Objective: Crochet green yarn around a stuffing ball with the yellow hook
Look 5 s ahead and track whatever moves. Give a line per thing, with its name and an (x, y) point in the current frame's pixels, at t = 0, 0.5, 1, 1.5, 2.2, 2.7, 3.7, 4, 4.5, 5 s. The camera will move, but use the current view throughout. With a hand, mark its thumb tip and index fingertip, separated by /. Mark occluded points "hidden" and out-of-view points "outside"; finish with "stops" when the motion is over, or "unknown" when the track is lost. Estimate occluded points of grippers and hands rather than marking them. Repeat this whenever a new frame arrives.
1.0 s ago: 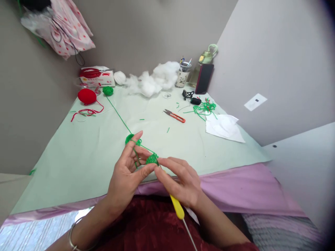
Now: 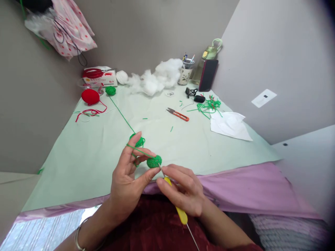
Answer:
yellow crochet hook: (189, 191) (181, 200) (199, 185) (191, 172) (194, 166) (192, 160) (173, 182) (194, 153) (186, 157) (188, 153)
green crocheted ball: (154, 162) (155, 163) (155, 168) (160, 165) (159, 165) (158, 165) (155, 163) (152, 163) (159, 165) (161, 170)
left hand: (158, 165)/(139, 133) (159, 167)/(145, 137) (161, 170)/(155, 137) (162, 166)/(156, 138) (156, 159)/(159, 142) (155, 160)/(157, 140) (159, 165)/(152, 136) (150, 156)/(158, 143) (158, 164)/(158, 142) (161, 170)/(161, 147)

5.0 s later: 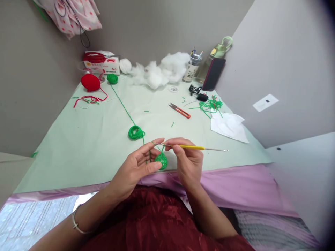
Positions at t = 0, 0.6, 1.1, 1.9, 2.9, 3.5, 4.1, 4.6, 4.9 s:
yellow crochet hook: (191, 147) (188, 154) (195, 153) (196, 152) (196, 156) (193, 166) (197, 169) (196, 170) (194, 172)
green crocheted ball: (161, 162) (158, 159) (151, 159) stops
left hand: (162, 162)/(162, 140) (160, 156)/(157, 130) (156, 149)/(159, 134) (157, 151)/(158, 133) (153, 147)/(157, 135) (155, 148)/(156, 134) (155, 149)/(155, 134) stops
right hand: (172, 144)/(167, 144) (169, 152)/(163, 151) (177, 152)/(171, 150) (182, 150)/(176, 151) (176, 153)/(170, 152) (171, 160)/(165, 157) (174, 162)/(166, 159) (173, 163)/(166, 160) (171, 163)/(164, 161)

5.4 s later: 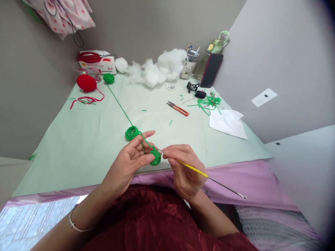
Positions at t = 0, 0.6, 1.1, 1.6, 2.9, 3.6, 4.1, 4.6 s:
yellow crochet hook: (191, 167) (192, 165) (189, 167) (189, 156) (175, 174) (188, 149) (195, 145) (183, 146)
green crocheted ball: (154, 158) (153, 158) (154, 159) (155, 159) (154, 163) (154, 161) (150, 158) (157, 164)
left hand: (156, 153)/(153, 132) (155, 153)/(152, 132) (155, 155)/(149, 127) (157, 156)/(146, 124) (158, 150)/(156, 132) (158, 150)/(156, 131) (156, 146)/(154, 129) (161, 150)/(158, 130)
right hand: (169, 158)/(163, 154) (172, 158)/(164, 155) (169, 159)/(161, 158) (170, 153)/(164, 152) (163, 158)/(154, 153) (173, 146)/(165, 147) (174, 147)/(164, 145) (169, 145)/(161, 145)

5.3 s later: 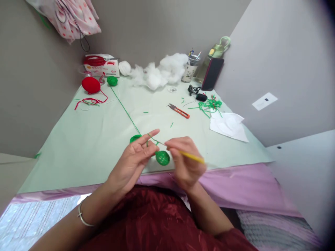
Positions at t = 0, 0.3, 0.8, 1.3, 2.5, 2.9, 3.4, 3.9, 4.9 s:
yellow crochet hook: (189, 155) (185, 147) (190, 141) (139, 112) (137, 100) (132, 106) (128, 113) (135, 115) (141, 117)
green crocheted ball: (163, 158) (161, 162) (146, 155) (122, 107) (123, 91) (123, 98) (125, 103) (132, 107) (139, 111)
orange thread snips: (179, 111) (179, 111) (179, 111) (174, 107) (150, 107) (144, 108) (147, 110) (147, 112) (144, 114)
left hand: (160, 145)/(158, 129) (163, 149)/(160, 131) (159, 143)/(159, 134) (124, 97)/(123, 101) (126, 67)/(130, 78) (121, 73)/(128, 86) (121, 77)/(123, 91) (132, 80)/(124, 95) (143, 84)/(132, 98)
right hand: (171, 149)/(163, 147) (169, 144)/(162, 144) (175, 141)/(169, 142) (174, 110)/(172, 108) (146, 106)/(149, 116) (141, 105)/(142, 115) (149, 110)/(151, 119) (152, 111)/(151, 120) (152, 114)/(150, 123)

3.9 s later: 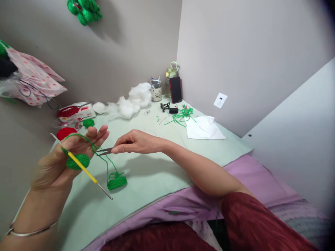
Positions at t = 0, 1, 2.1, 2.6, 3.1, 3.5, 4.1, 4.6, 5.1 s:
yellow crochet hook: (83, 167) (88, 168) (87, 175) (94, 151) (131, 146) (134, 135) (149, 114) (123, 140) (127, 135)
green crocheted ball: (78, 162) (85, 163) (82, 169) (85, 153) (111, 158) (111, 158) (106, 158) (109, 157) (104, 158)
orange thread snips: (113, 150) (112, 152) (112, 150) (127, 160) (134, 156) stops
left hand: (65, 144)/(71, 152) (78, 142)/(77, 153) (83, 140)/(68, 160) (80, 134)/(81, 138) (118, 144)/(118, 148) (120, 147)/(119, 151) (112, 147)/(113, 150) (115, 148)/(119, 149) (111, 143)/(117, 149)
right hand: (107, 153)/(117, 157) (108, 156)/(117, 160) (108, 151)/(117, 159) (118, 158)/(119, 149) (121, 142)/(112, 138) (125, 134)/(120, 131) (144, 118)/(138, 117) (113, 147)/(120, 153) (115, 143)/(119, 146)

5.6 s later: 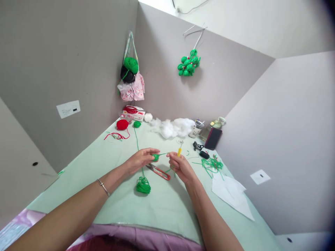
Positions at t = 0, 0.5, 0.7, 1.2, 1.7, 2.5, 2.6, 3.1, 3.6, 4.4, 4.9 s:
left hand: (157, 158)/(160, 153) (159, 162)/(163, 160) (157, 159)/(160, 160) (156, 157)/(159, 158) (157, 162)/(157, 159) (159, 159)/(159, 159) (158, 155)/(159, 157) (156, 151)/(157, 162) (157, 152)/(156, 157) (161, 164)/(161, 160) (161, 160)/(162, 161)

